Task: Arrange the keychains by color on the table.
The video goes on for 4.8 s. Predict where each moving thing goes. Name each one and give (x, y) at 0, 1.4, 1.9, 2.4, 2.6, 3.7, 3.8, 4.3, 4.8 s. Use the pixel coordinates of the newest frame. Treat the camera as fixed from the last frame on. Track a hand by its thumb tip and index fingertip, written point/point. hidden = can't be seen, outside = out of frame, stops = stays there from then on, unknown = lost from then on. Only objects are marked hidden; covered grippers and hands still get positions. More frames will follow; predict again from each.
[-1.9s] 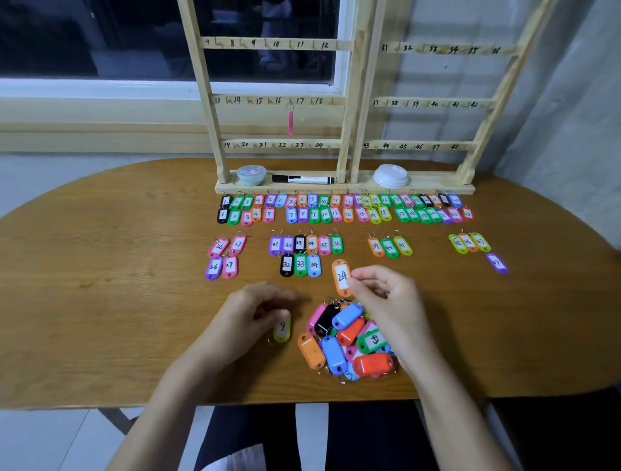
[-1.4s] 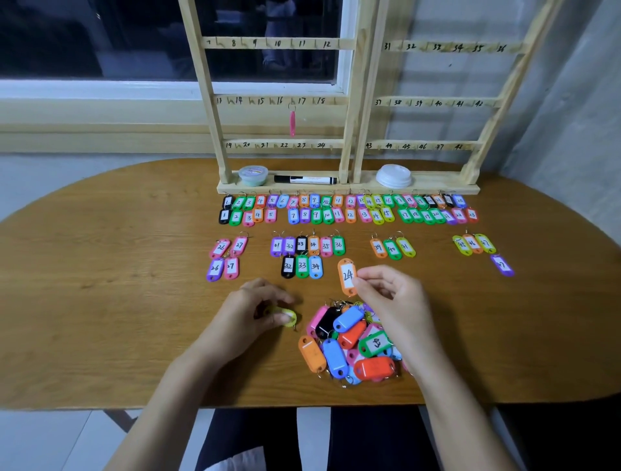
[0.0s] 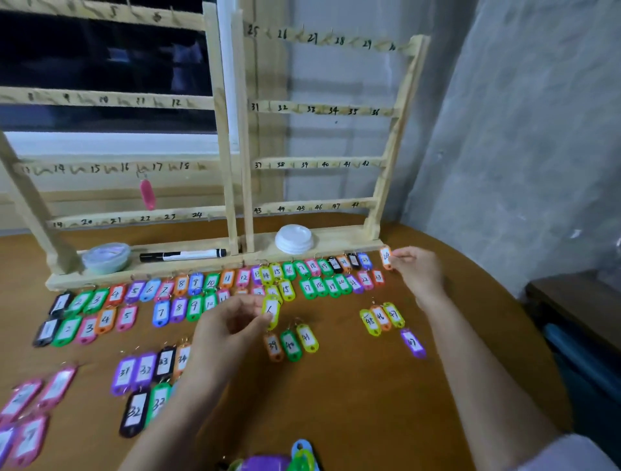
yellow key tag numbered 6: (271, 313) (170, 440) (155, 453) (128, 416) (112, 386) (144, 312) (143, 314) (141, 319) (141, 319)
green key tag numbered 46: (302, 462) (299, 459) (285, 414) (214, 383) (202, 362) (224, 320) (224, 319) (270, 319) (307, 342)
purple key tag numbered 44: (264, 464) (264, 464) (264, 464) (264, 464) (264, 464) (264, 464) (264, 464) (264, 464) (264, 450)
left hand: (267, 316)/(269, 310) (164, 452)/(169, 435) (150, 458)/(151, 451) (122, 425)/(122, 413) (110, 391)/(108, 378) (139, 307)/(133, 295) (134, 307)/(128, 293) (225, 385)/(227, 378) (276, 468)/(278, 443)
right hand: (390, 258)/(388, 255) outside/(270, 465) (272, 450)/(292, 458) (195, 407)/(182, 388) (197, 368)/(174, 353) (217, 320)/(216, 315) (217, 319)/(216, 315) (268, 324)/(268, 317) (308, 348)/(311, 331)

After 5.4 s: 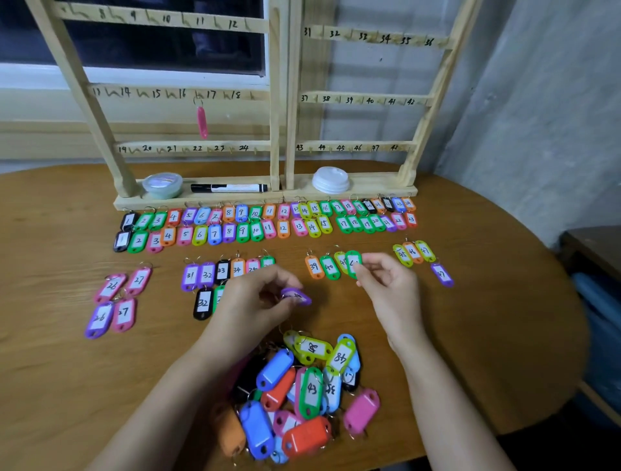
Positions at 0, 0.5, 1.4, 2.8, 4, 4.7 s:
green key tag numbered 46: (354, 264) (425, 279) (425, 274) stops
purple key tag numbered 44: (296, 296) (295, 293) (284, 286) stops
yellow key tag numbered 48: (341, 356) (341, 356) (341, 356) (423, 294) (447, 243) (438, 251)
left hand: (297, 299)/(301, 294) (297, 295)/(301, 294) (287, 288)/(288, 288) stops
right hand: (355, 265)/(357, 259) (429, 270)/(432, 263) (353, 326)/(349, 314) (423, 294)/(426, 291) (451, 240)/(448, 242) (373, 313)/(369, 307)

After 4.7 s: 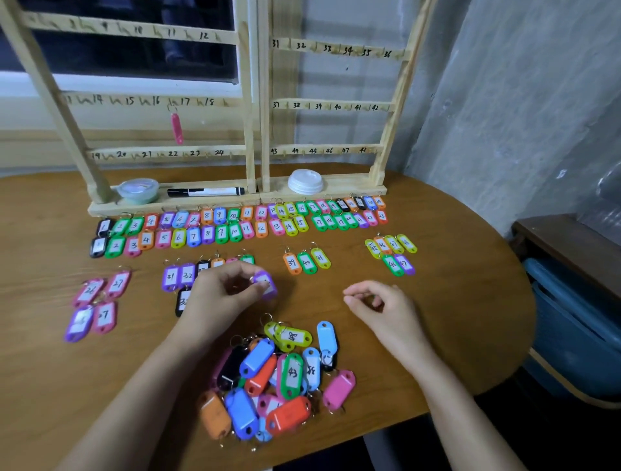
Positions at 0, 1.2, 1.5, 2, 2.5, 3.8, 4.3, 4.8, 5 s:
purple key tag numbered 44: (263, 285) (263, 281) (261, 281) (262, 282) (264, 280) (349, 259) (349, 257) (359, 253) (363, 252)
light blue key tag numbered 40: (327, 338) (325, 305) (337, 292) (342, 284) (361, 278) (404, 263) (414, 262) (432, 257) (437, 258)
black key tag numbered 36: (327, 357) (339, 336) (345, 340) stops
left hand: (265, 285)/(267, 283) (260, 277)/(262, 263) (253, 270)/(262, 263) (252, 270)/(261, 263) (261, 289)/(264, 261) (353, 258)/(355, 247) (354, 264)/(358, 252) (374, 266)/(381, 254) (392, 281)/(396, 267)
right hand: (348, 302)/(344, 296) (328, 313)/(325, 301) (340, 299)/(337, 271) (353, 287)/(351, 268) (363, 282)/(359, 266) (405, 266)/(405, 262) (417, 260)/(417, 255) (433, 258)/(436, 252) (441, 260)/(442, 254)

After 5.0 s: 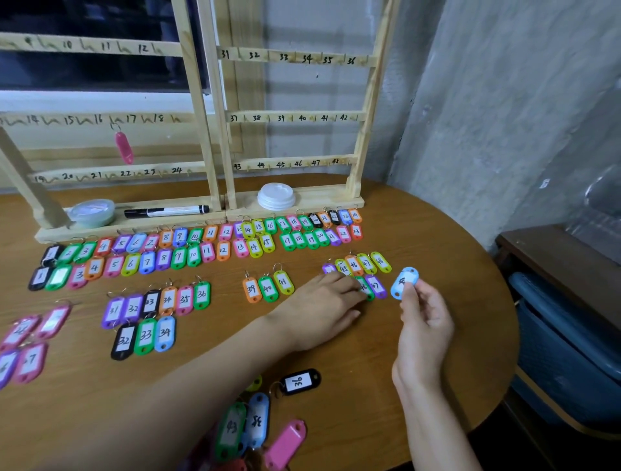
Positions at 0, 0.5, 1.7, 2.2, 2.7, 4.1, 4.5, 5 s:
light blue key tag numbered 40: (405, 283) (367, 291) (350, 297) (286, 314) (282, 317) stops
yellow key tag numbered 48: (252, 384) (252, 384) (252, 384) (252, 384) (239, 380) (293, 304) (292, 306) (309, 289)
blue key tag numbered 38: (192, 410) (192, 410) (192, 410) (192, 410) (191, 412) (157, 368) (146, 369) (156, 359)
left hand: (358, 309)/(365, 291) (269, 295)/(275, 287) (239, 323)/(248, 310) (187, 373)/(195, 363) (185, 413)/(189, 388) (158, 372)/(153, 376) (147, 373)/(146, 371) (140, 373)/(147, 363)
right hand: (410, 285)/(411, 278) (369, 290)/(368, 284) (352, 298)/(356, 289) (285, 311)/(288, 301) (245, 375)/(242, 358) (298, 300)/(295, 298) (295, 303)/(293, 302) (315, 294)/(318, 279)

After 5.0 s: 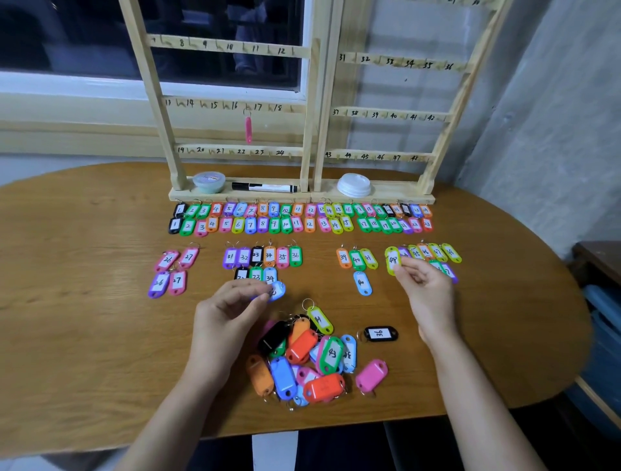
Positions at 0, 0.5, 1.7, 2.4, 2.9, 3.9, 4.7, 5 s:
yellow key tag numbered 48: (393, 260) (390, 262) (466, 269) (459, 268) (462, 268) (466, 272) stops
blue key tag numbered 38: (274, 291) (259, 286) (261, 282) (263, 284) (262, 284) (261, 285) (260, 285) (250, 280)
yellow key tag numbered 41: (320, 320) (320, 320) (320, 320) (320, 320) (320, 320) (318, 318) (327, 292) (321, 279)
left hand: (265, 298)/(270, 292) (255, 292)/(255, 286) (261, 294)/(257, 288) (262, 297)/(259, 291) (261, 296)/(257, 289) (259, 295)/(256, 283) (257, 293)/(255, 282) (248, 285)/(246, 281)
right hand: (395, 267)/(398, 255) (392, 267)/(393, 259) (475, 267)/(475, 261) (443, 279)/(442, 274) (442, 279)/(445, 271) (312, 311)/(315, 292) (327, 287)/(326, 286) (324, 272)/(326, 266)

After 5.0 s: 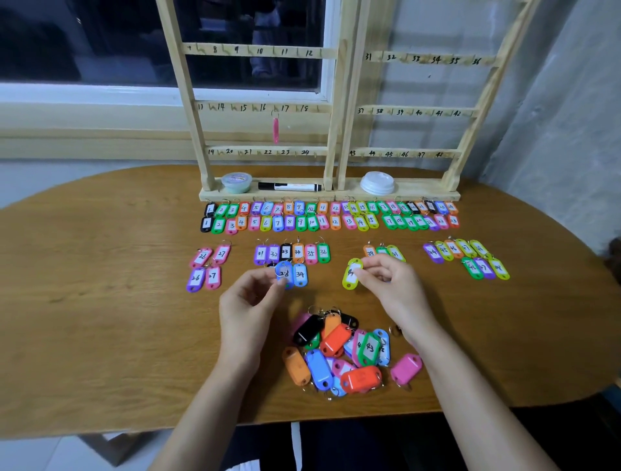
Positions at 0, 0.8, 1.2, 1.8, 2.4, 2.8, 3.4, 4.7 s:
blue key tag numbered 38: (284, 275) (265, 238) (300, 252) (336, 266) (338, 267) (356, 252) stops
yellow key tag numbered 41: (352, 274) (339, 249) (362, 235) (364, 236) (311, 241) (313, 241) (353, 265) (408, 280)
left hand: (283, 280)/(281, 276) (263, 242)/(262, 237) (299, 258)/(295, 244) (333, 253)/(332, 252) (305, 244)/(305, 243) (307, 245)/(307, 244) (345, 274)/(344, 268) (340, 341)/(343, 312)
right hand: (355, 268)/(356, 262) (344, 248)/(339, 236) (369, 231)/(370, 220) (370, 231)/(372, 221) (336, 276)/(331, 275) (360, 265)/(353, 257) (352, 267)/(353, 265) (410, 281)/(412, 278)

